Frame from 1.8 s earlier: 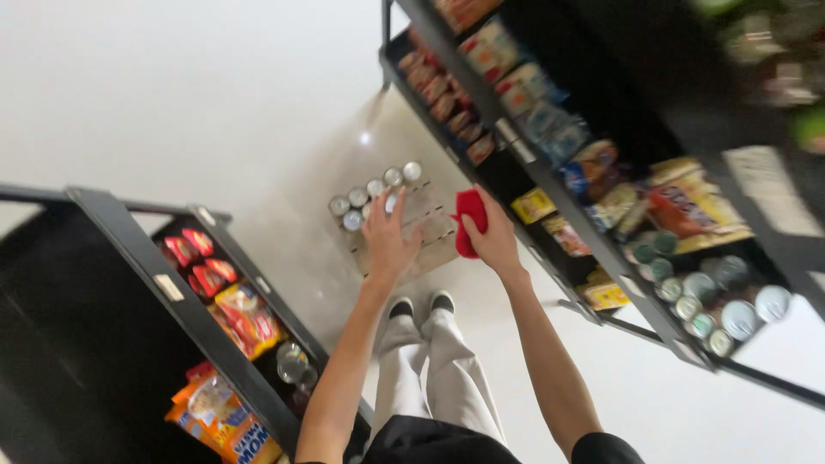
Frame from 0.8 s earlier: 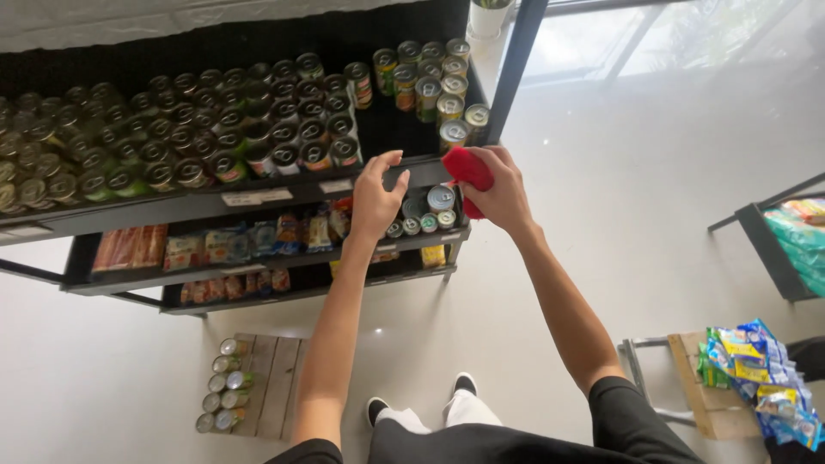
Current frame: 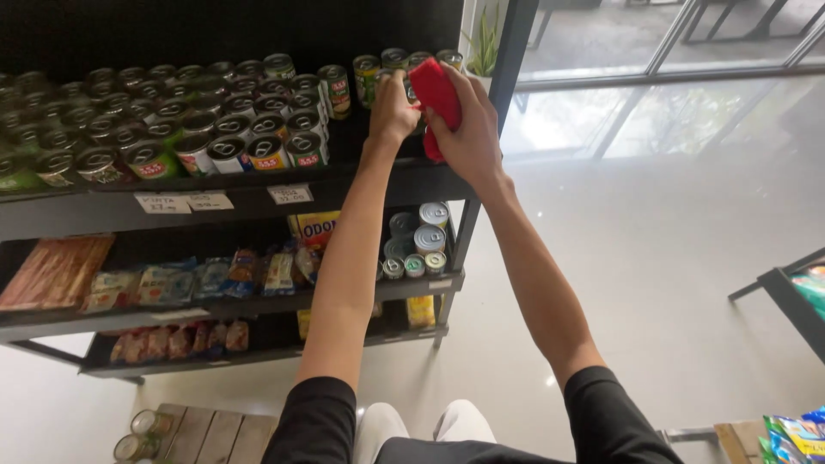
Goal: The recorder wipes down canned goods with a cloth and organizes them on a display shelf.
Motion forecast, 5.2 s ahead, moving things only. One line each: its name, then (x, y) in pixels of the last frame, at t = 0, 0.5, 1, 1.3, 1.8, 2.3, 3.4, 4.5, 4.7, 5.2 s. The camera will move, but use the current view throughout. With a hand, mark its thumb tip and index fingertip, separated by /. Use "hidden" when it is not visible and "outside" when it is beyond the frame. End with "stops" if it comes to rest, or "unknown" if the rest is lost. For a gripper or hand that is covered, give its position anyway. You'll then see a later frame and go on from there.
red cloth: (436, 101) (426, 114) (352, 206) (302, 322) (198, 376) outside outside (84, 463) outside outside
green and yellow labeled can: (411, 101) (402, 100) (336, 209) (295, 267) (206, 368) (53, 445) (48, 463) outside outside outside
left hand: (415, 111)/(402, 75) (412, 108)/(403, 78) (330, 177)/(346, 173) (257, 251)/(291, 253) (170, 339)/(208, 325) outside/(78, 390) (86, 451)/(28, 449) outside outside outside
right hand: (434, 114)/(444, 62) (417, 118)/(433, 74) (347, 204)/(342, 158) (317, 321)/(292, 268) (194, 370)/(165, 333) outside outside/(63, 450) (51, 463)/(50, 448) outside outside

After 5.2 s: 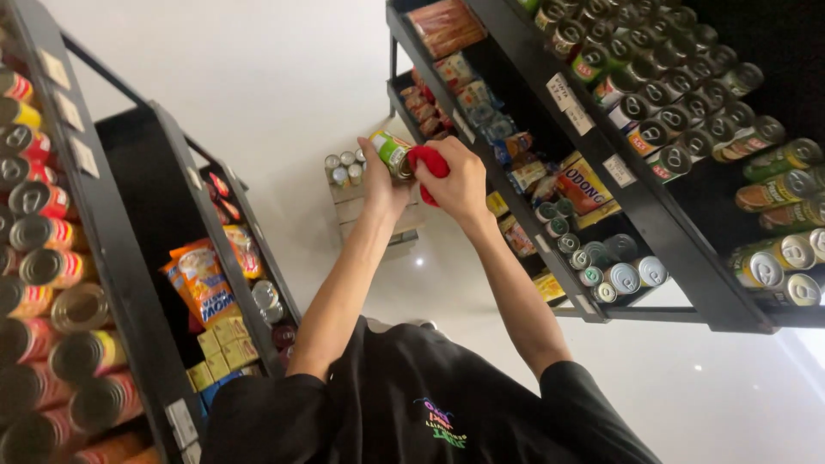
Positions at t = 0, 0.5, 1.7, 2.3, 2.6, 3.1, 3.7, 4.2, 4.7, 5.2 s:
red cloth: (428, 170) (437, 179) (398, 160) (400, 174) (422, 164) (560, 186) (781, 305) outside outside outside
green and yellow labeled can: (393, 155) (378, 146) (388, 137) (395, 153) (405, 149) stops
green and yellow labeled can: (773, 192) (773, 192) (773, 192) (773, 192) (773, 192) (773, 192) (773, 192) (773, 192) (773, 192) outside
left hand: (359, 131)/(389, 146) (381, 133)/(359, 128) (390, 140)/(381, 123) (387, 154)/(388, 140) (382, 165)/(380, 145) (463, 155)/(471, 133) (749, 235)/(752, 223) (806, 258)/outside outside outside
right hand: (417, 162)/(423, 150) (423, 166)/(422, 148) (391, 154)/(397, 133) (393, 167)/(399, 149) (414, 157)/(415, 145) (555, 166)/(569, 156) outside (815, 274)/outside outside outside

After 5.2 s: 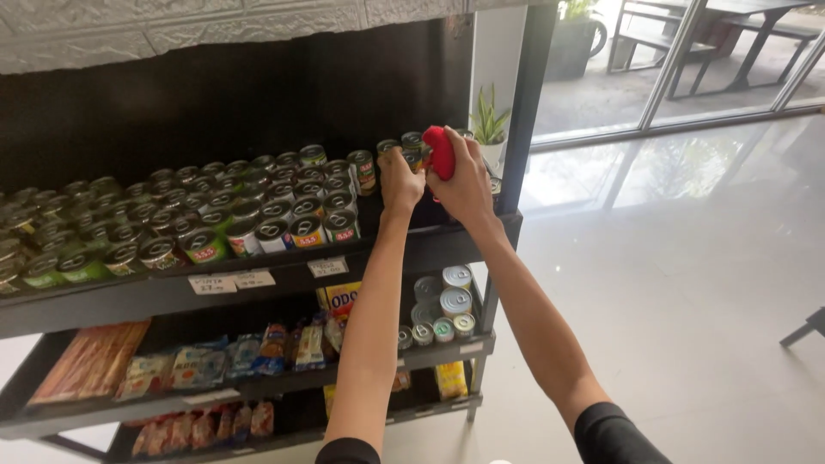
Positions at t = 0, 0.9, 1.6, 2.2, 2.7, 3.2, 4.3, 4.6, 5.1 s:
red cloth: (440, 152) (427, 167) (351, 257) (312, 304) (331, 359) (329, 370) (304, 401) (307, 409) (305, 411)
green and yellow labeled can: (412, 156) (389, 173) (327, 257) (289, 323) (294, 345) (284, 370) (235, 431) (251, 425) (207, 421)
left hand: (420, 168)/(399, 149) (404, 173)/(383, 148) (325, 263)/(347, 250) (283, 306)/(314, 304) (278, 331)/(321, 315) (268, 358)/(331, 349) (303, 432)/(281, 393) (308, 435)/(281, 395) (178, 393)/(238, 380)
right hand: (430, 173)/(446, 125) (420, 189)/(429, 146) (344, 273)/(348, 250) (307, 325)/(300, 273) (319, 372)/(328, 340) (315, 376)/(328, 350) (293, 420)/(293, 391) (301, 428)/(293, 402) (292, 414)/(287, 392)

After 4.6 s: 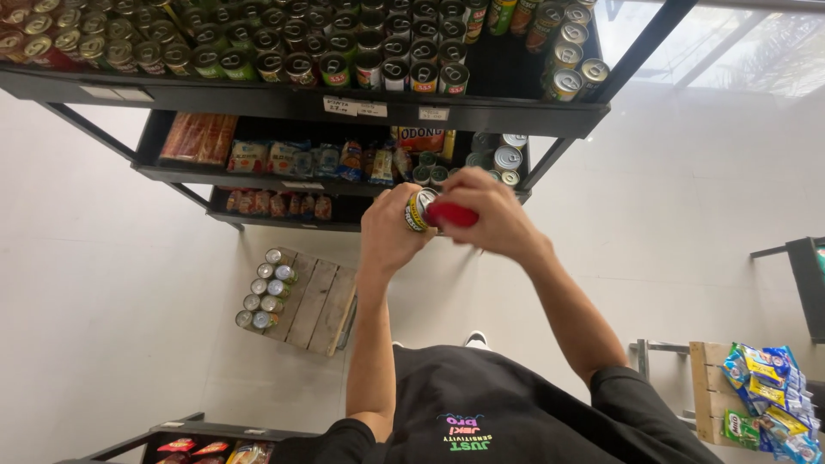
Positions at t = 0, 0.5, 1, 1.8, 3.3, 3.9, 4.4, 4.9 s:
red cloth: (452, 214) (456, 214) (395, 239) (255, 326) (302, 304) (253, 233) (476, 170) (577, 101)
green and yellow labeled can: (419, 211) (380, 198) (366, 214) (214, 325) (292, 237) stops
left hand: (433, 233)/(424, 199) (352, 174)/(382, 179) (344, 205)/(375, 206) (236, 321)/(199, 312) (285, 310)/(258, 303) (243, 251)/(202, 234) (438, 163)/(429, 141) (564, 98)/(556, 98)
right hand: (445, 225)/(443, 206) (444, 214)/(445, 197) (380, 250)/(377, 234) (246, 334)/(215, 311) (300, 309)/(279, 287) (257, 242)/(232, 225) (467, 175)/(477, 135) (557, 123)/(580, 78)

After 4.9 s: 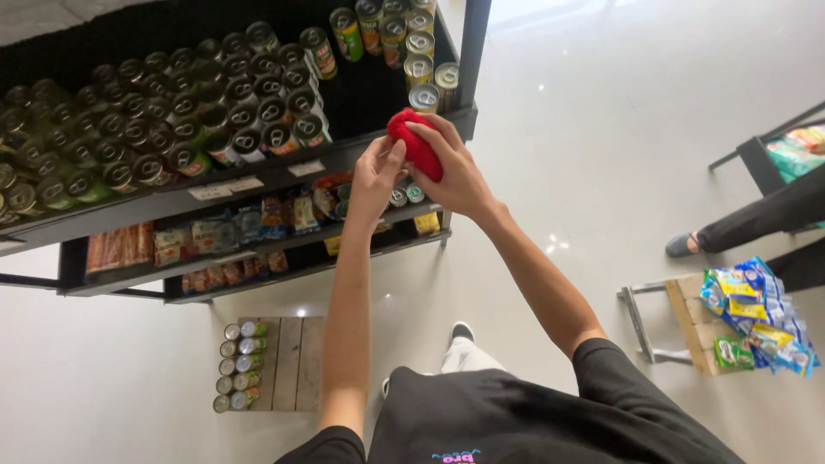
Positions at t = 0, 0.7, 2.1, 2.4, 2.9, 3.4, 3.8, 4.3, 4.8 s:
red cloth: (415, 143) outside outside outside (303, 105) (295, 138) (220, 273) (148, 313) (159, 334)
green and yellow labeled can: (393, 40) outside outside (312, 18) (288, 114) (273, 217) (240, 270) (199, 312) (161, 355)
left hand: (402, 143)/(405, 138) outside outside outside (262, 77)/(277, 87) (261, 209)/(239, 189) (243, 277)/(204, 263) (189, 328)/(140, 314) (144, 357)/(113, 370)
right hand: (407, 167)/(405, 123) outside outside (311, 1)/outside (293, 111)/(300, 90) (288, 140)/(272, 108) (222, 286)/(202, 276) (143, 324)/(131, 317) (137, 332)/(131, 334)

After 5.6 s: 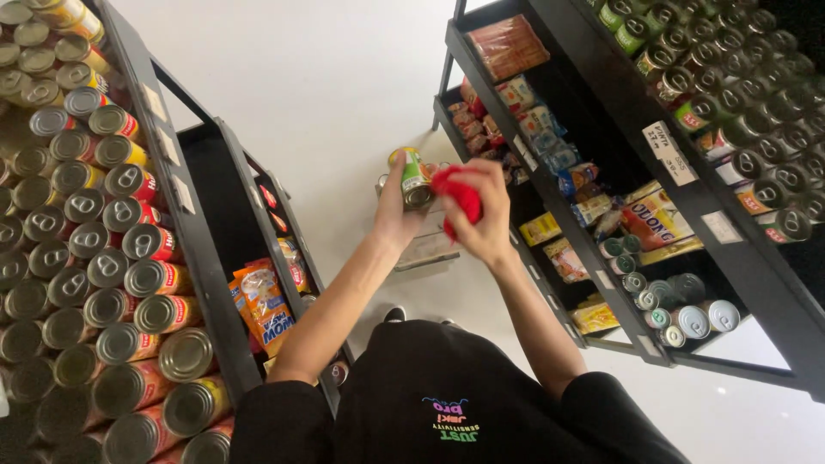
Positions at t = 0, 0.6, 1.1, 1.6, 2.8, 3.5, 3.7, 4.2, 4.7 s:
red cloth: (458, 200) (462, 193) (458, 206) (427, 221) (409, 267) (409, 278) (411, 272) (523, 248) outside
green and yellow labeled can: (411, 178) (411, 187) (422, 196) (408, 198) (390, 235) (398, 243) (392, 237) stops
left hand: (396, 150)/(420, 163) (388, 172)/(411, 176) (411, 172)/(404, 168) (380, 186)/(401, 185) (397, 247)/(392, 224) (396, 258)/(396, 235) (389, 264)/(387, 240) (473, 223)/(478, 201) outside
right hand: (441, 197)/(450, 176) (443, 194)/(451, 179) (448, 201)/(446, 181) (413, 218)/(427, 204) (395, 262)/(400, 235) (399, 272)/(408, 248) (406, 266)/(415, 245) (520, 238)/(532, 221) outside

